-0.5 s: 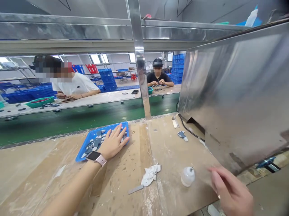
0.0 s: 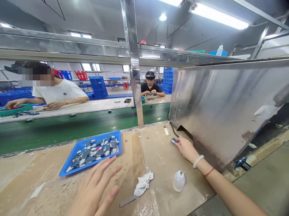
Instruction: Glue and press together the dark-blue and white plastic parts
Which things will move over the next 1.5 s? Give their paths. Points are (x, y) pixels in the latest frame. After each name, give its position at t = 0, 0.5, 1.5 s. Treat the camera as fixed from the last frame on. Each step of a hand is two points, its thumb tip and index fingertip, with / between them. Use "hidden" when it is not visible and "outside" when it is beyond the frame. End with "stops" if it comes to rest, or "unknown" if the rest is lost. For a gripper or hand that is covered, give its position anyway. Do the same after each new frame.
dark-blue and white plastic part with maroon side: (174, 142) outside outside
left hand: (112, 187)/(119, 168) outside outside
right hand: (175, 140)/(176, 143) outside outside

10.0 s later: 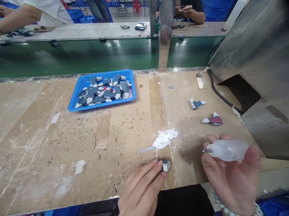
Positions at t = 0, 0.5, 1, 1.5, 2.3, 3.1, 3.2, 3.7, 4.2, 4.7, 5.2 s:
dark-blue and white plastic part with maroon side: (164, 166) (166, 164) (163, 169) (166, 170) (166, 169) (164, 169) (166, 171) (170, 180) (169, 176) (168, 171) (167, 171)
clear glue bottle with needle tip: (228, 151) (224, 152) (224, 153) (224, 153) (223, 155) (224, 157) (223, 157) (225, 154) (227, 163) (226, 192) (217, 200)
left hand: (158, 175)/(167, 172) (161, 176)/(165, 179) (167, 172)/(164, 157) (170, 168)/(173, 160) (173, 168)/(173, 164) (167, 177)/(176, 171) (170, 183)/(176, 174) (166, 188)/(173, 181) (167, 190)/(169, 179) (164, 174)/(167, 172) (166, 175)/(168, 173)
right hand: (249, 143)/(225, 141) (242, 142)/(220, 142) (246, 146)/(220, 144) (248, 147)/(220, 144) (254, 151)/(223, 145) (260, 156)/(223, 147) (256, 154)/(223, 147) (247, 149)/(219, 144) (240, 159)/(217, 153) (231, 199)/(218, 176) outside/(211, 186)

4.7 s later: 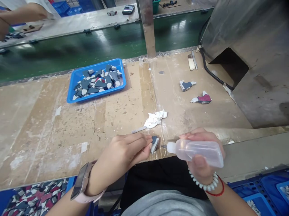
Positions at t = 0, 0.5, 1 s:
clear glue bottle with needle tip: (197, 152) (188, 158) (188, 159)
right hand: (195, 154)/(190, 140) (178, 166)/(180, 146) (180, 172)/(182, 147)

